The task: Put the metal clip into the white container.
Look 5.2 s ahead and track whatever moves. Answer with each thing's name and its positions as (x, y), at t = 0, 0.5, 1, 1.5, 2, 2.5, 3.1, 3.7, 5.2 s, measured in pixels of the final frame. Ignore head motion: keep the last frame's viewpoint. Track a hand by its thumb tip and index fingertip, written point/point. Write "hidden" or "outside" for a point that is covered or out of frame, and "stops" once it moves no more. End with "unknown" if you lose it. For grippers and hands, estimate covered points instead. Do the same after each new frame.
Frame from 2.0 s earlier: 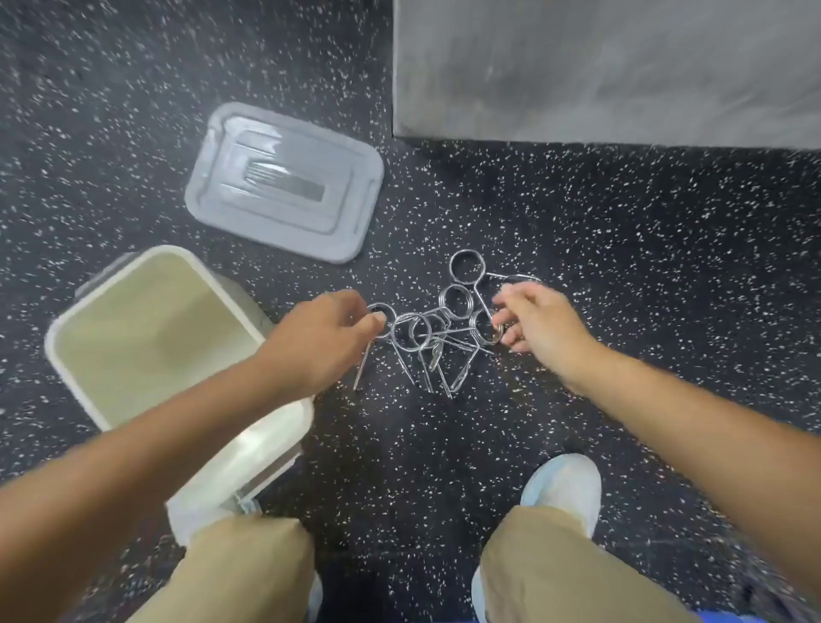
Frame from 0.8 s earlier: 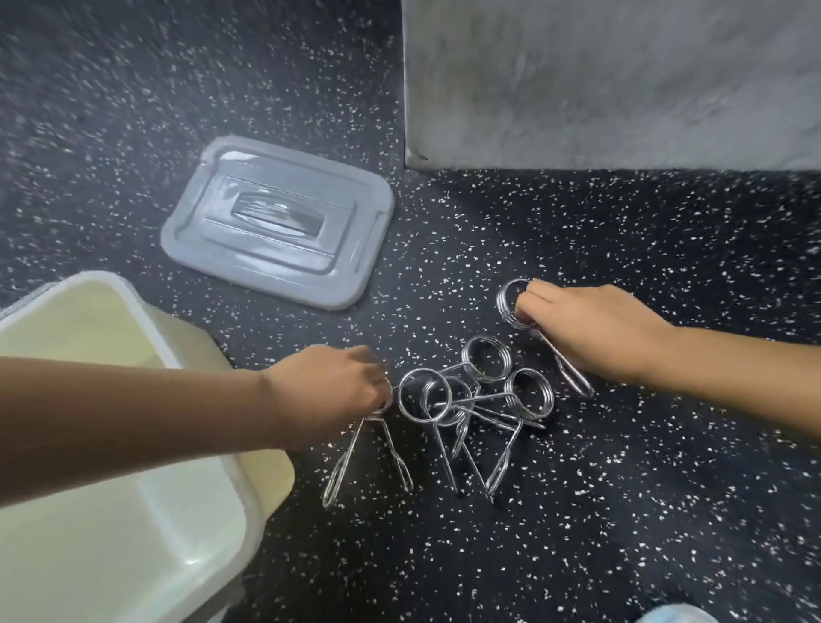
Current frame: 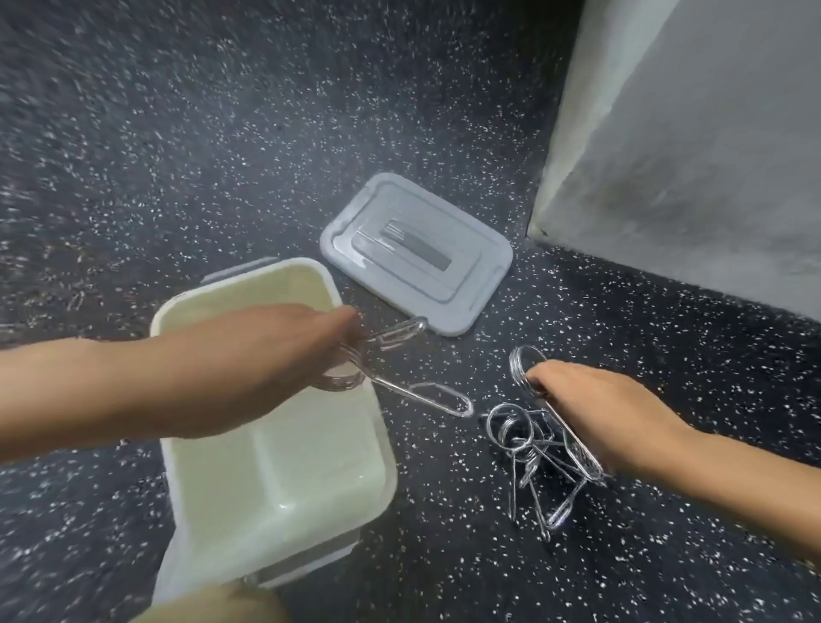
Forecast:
metal spring clip: (369, 366) (275, 450) (305, 453) (301, 470) stops
metal spring clip: (546, 398) (467, 385) (450, 379) (352, 332) (256, 348) (267, 372) (295, 385) stops
metal spring clip: (520, 446) (520, 446) (520, 446) (520, 446) (520, 446) (520, 446) (520, 446) (520, 446) (543, 448)
metal spring clip: (559, 426) (559, 426) (559, 426) (559, 426) (559, 426) (559, 426) (559, 426) (559, 426) (578, 405)
left hand: (348, 350)/(358, 335) (257, 431)/(252, 436) (276, 435)/(304, 429) (277, 446)/(267, 438) (219, 456)/(186, 464) (202, 460)/(172, 472) (236, 411)/(218, 420) (441, 404)/(406, 401) (530, 456)/(528, 440)
right hand: (557, 398)/(524, 389) (463, 382)/(462, 389) (438, 373)/(443, 376) (342, 335)/(334, 326) (280, 331)/(266, 350) (258, 377)/(280, 379) (297, 332)/(274, 343) (518, 365)/(518, 364) (577, 405)/(577, 412)

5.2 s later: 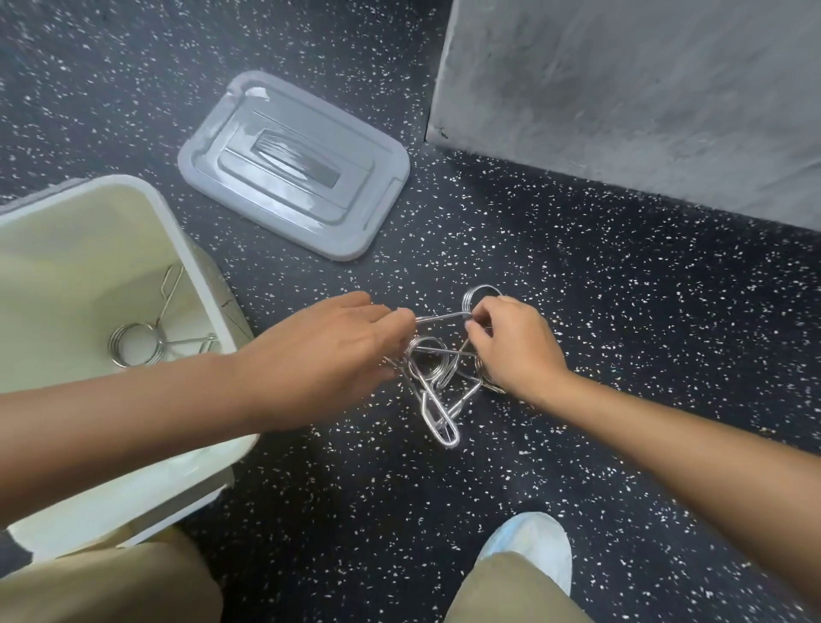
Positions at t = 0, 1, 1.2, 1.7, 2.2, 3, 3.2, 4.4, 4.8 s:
metal spring clip: (410, 360) (289, 322) (275, 325) (200, 336) (117, 404) (186, 423) stops
metal spring clip: (475, 316) (482, 274) (478, 282) (412, 273) (327, 264) (273, 257) (259, 252) (377, 224) (346, 283)
metal spring clip: (480, 379) (452, 335) (425, 349) (370, 351) (297, 349) (238, 357) (242, 364) (211, 342) (77, 319)
left hand: (401, 371)/(397, 354) (269, 312)/(267, 294) (253, 314)/(249, 300) (182, 311)/(165, 311) (110, 386)/(78, 395) (192, 318)/(187, 349) (261, 338)/(252, 386) (147, 312)/(153, 319) outside
right hand: (472, 316)/(474, 323) (483, 272)/(470, 273) (480, 273)/(472, 268) (412, 261)/(399, 245) (342, 256)/(320, 242) (293, 239)/(254, 225) (288, 237)/(243, 220) (370, 198)/(359, 197) (322, 287)/(316, 261)

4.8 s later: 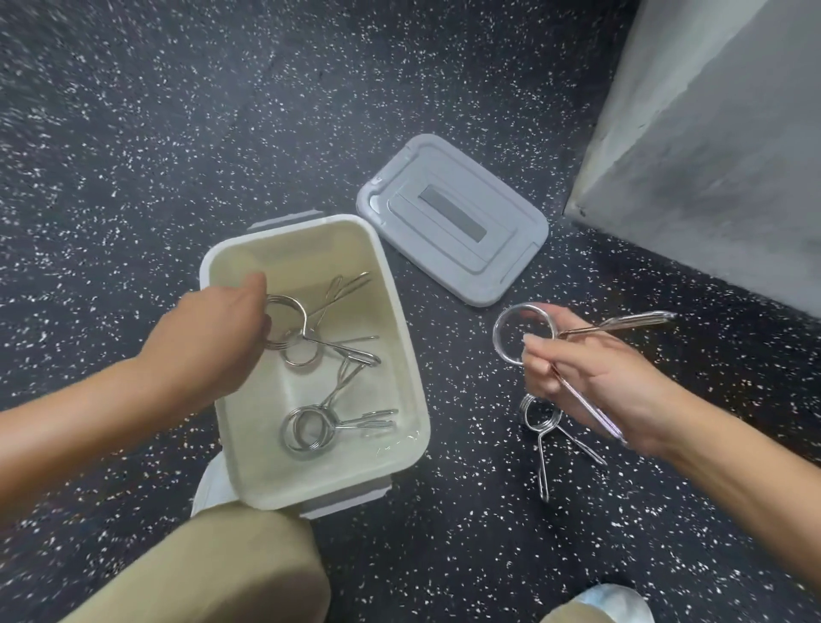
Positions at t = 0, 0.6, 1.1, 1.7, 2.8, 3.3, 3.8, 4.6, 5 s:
metal spring clip: (554, 347) (511, 371) (514, 380) (481, 372) (340, 422) stops
metal spring clip: (546, 429) (546, 429) (546, 429) (546, 429) (546, 429) (546, 429) (546, 430) (513, 355) (339, 291)
left hand: (256, 310)/(245, 310) (279, 331)/(278, 325) (288, 316)/(292, 311) (270, 316)/(246, 324) (259, 329)/(237, 337) (309, 342)/(284, 350) (388, 383)/(361, 380) (325, 367)/(301, 369) (262, 365)/(245, 372)
right hand: (522, 343)/(508, 317) (480, 364)/(458, 343) (477, 369)/(484, 392) (440, 372)/(444, 375) (319, 410)/(341, 416) (353, 351)/(350, 364) (570, 410)/(571, 443) (528, 356)/(529, 382) (350, 287)/(372, 321)

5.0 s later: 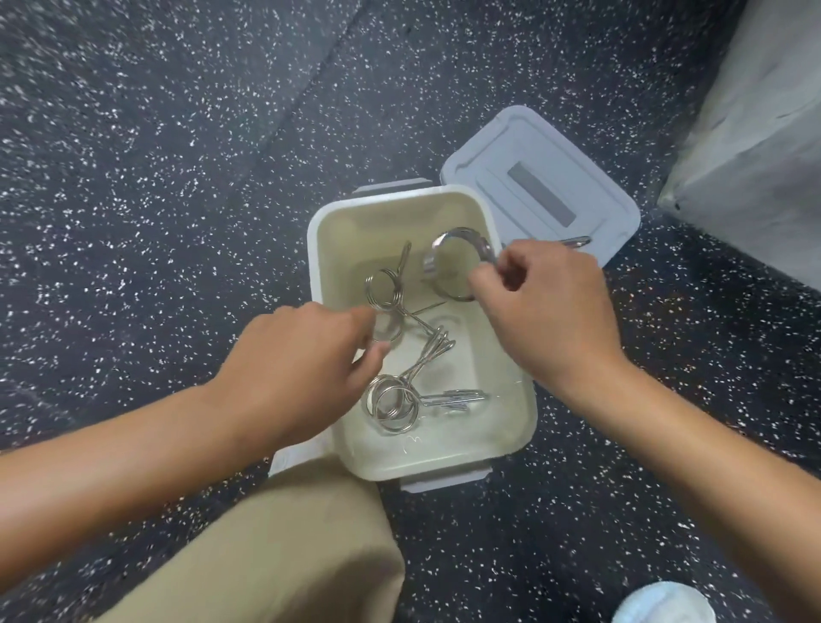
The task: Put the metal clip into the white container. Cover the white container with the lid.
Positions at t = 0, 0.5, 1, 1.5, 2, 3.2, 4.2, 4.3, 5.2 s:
metal spring clip: (488, 267) (408, 286) (406, 291) (395, 283) (395, 283) hidden hidden hidden hidden
gray plastic lid: (541, 197) (541, 197) (541, 197) (541, 197) (540, 197) (500, 304) (419, 322) stops
left hand: (391, 337)/(364, 341) (410, 336)/(396, 316) (396, 338)/(370, 341) (397, 305)/(370, 313) (413, 297)/(383, 304) (392, 235)/(355, 246) (453, 388)/(432, 358) (468, 459)/(475, 393) (447, 465)/(528, 414)
right hand: (488, 263)/(510, 301) (402, 288)/(409, 301) (406, 278)/(419, 287) (514, 158)/(517, 168) (533, 184)/(561, 173) (488, 269)/(519, 272) (404, 198)/(420, 177) (387, 192)/(405, 166) (367, 190)/(426, 209)

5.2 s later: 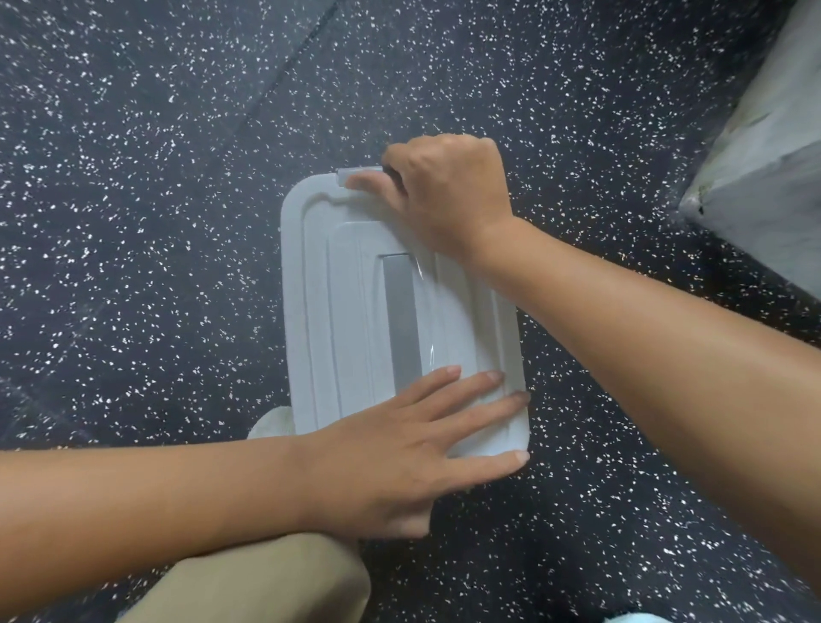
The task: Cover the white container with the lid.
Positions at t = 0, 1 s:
gray plastic lid: (403, 321) (443, 311)
left hand: (421, 486)/(515, 436) (583, 369)/(543, 374)
right hand: (352, 168)/(420, 194) (603, 306)/(605, 342)

